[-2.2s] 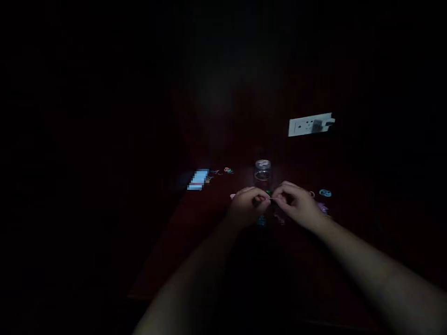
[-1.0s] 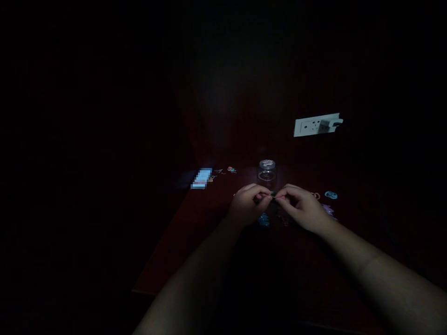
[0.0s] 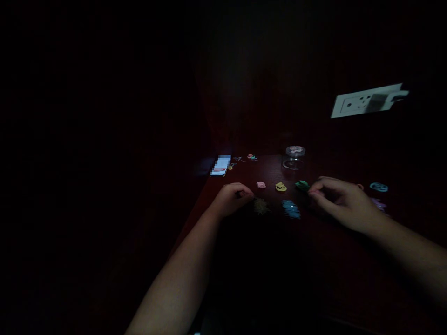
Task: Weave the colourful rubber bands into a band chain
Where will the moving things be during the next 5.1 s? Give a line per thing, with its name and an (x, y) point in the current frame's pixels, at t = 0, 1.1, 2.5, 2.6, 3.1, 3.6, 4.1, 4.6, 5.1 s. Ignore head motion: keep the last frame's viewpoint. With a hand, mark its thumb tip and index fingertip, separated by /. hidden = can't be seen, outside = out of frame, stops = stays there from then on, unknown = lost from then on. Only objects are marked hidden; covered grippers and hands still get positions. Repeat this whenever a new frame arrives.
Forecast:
small blue rubber band: hidden hidden hidden (248, 163) (268, 168) (294, 185) (304, 191) (303, 194) (300, 191)
left hand: (252, 197)/(251, 197) (243, 187)/(247, 183) (244, 167)/(248, 162) (246, 168)/(251, 164) (269, 167)/(261, 168) (291, 186)/(290, 184) (302, 195)/(301, 193) (303, 196)/(300, 194) (294, 191)/(293, 185)
right hand: (310, 194)/(312, 198) (307, 196)/(309, 201) (306, 194)/(307, 201) (306, 194)/(307, 199) (303, 195)/(305, 201) (304, 195)/(303, 194) (305, 192)/(300, 188) (305, 194)/(304, 196) (305, 194)/(305, 197)

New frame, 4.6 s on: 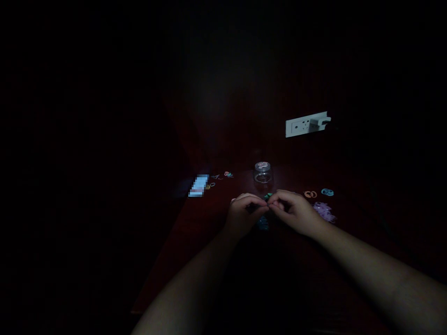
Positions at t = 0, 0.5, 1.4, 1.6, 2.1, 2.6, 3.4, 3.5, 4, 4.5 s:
small blue rubber band: (268, 206) (266, 204) (265, 205) (265, 204) (265, 205) (266, 205) (265, 215) stops
left hand: (268, 208)/(266, 206) (261, 204)/(260, 199) (261, 205)/(261, 202) (260, 205)/(261, 202) (263, 210)/(262, 203) (264, 208)/(264, 205) (260, 218)/(259, 218) stops
right hand: (269, 206)/(269, 208) (270, 205)/(271, 209) (270, 206)/(271, 209) (270, 206)/(271, 209) (270, 206)/(272, 211) (270, 207)/(271, 211) (269, 213)/(272, 218) stops

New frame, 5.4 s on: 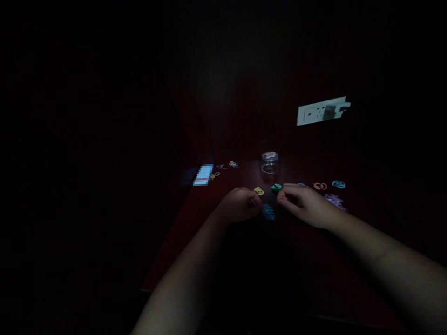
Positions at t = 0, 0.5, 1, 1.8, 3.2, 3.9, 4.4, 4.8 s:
small green rubber band: hidden hidden hidden (236, 171) (275, 190) stops
left hand: (259, 209)/(260, 208) (258, 206)/(257, 208) (230, 177)/(231, 175) (235, 173)/(237, 170) (272, 193)/(272, 186) (267, 191)/(269, 187) (271, 194)/(272, 193) (271, 194)/(272, 194)
right hand: (279, 200)/(282, 205) (280, 196)/(283, 201) (277, 201)/(281, 206) (279, 196)/(282, 201) (279, 191)/(278, 195) (280, 191)/(280, 196) (280, 193)/(280, 199) (283, 191)/(282, 197)

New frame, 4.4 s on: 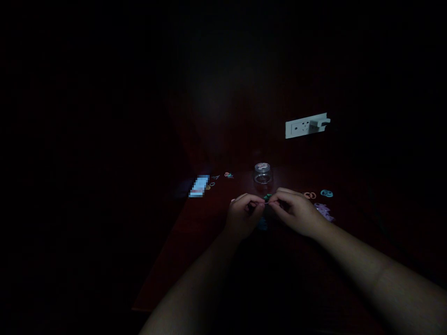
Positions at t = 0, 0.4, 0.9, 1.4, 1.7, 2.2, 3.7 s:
small green rubber band: (266, 203) (268, 201) (268, 202) (268, 205) (270, 206) (270, 209) (279, 206)
left hand: (263, 205)/(264, 204) (263, 205)/(264, 205) (263, 205)/(263, 205) (265, 208)/(264, 208) (265, 208)/(265, 208) (266, 211)/(266, 212) (269, 211)/(267, 214)
right hand: (271, 204)/(272, 209) (274, 202)/(274, 207) (276, 201)/(276, 206) (274, 206)/(272, 207) (271, 207)/(270, 206) (277, 214)/(272, 207) (285, 208)/(288, 214)

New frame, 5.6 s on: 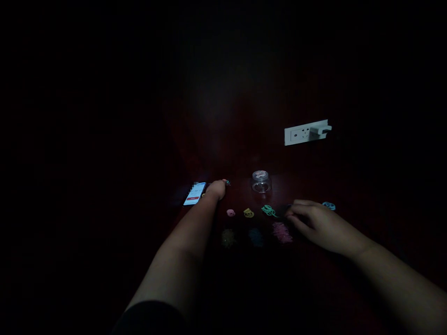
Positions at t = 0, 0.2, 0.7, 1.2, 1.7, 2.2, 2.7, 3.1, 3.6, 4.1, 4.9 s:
small pink rubber band: hidden hidden (223, 185) (267, 207) (274, 220) (276, 223) stops
right hand: (288, 217)/(287, 223) (289, 216)/(287, 222) (288, 217)/(288, 223) (281, 219)/(274, 211) (279, 222)/(276, 223) (279, 224)/(280, 229) (280, 226)/(282, 229) (280, 226)/(279, 228) (283, 223)/(282, 226) (281, 224)/(282, 227) (282, 225)/(283, 231)

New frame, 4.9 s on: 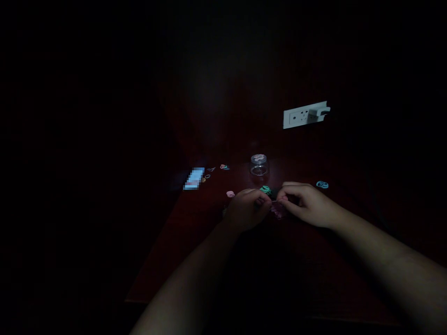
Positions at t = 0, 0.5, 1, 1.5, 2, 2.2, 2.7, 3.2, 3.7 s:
right hand: (280, 202)/(281, 207) (282, 202)/(284, 207) (283, 199)/(282, 200) (280, 203)/(281, 207) (279, 205)/(281, 210) (278, 205)/(281, 210) (281, 202)/(284, 207) (286, 199)/(288, 203) (291, 195)/(292, 199)

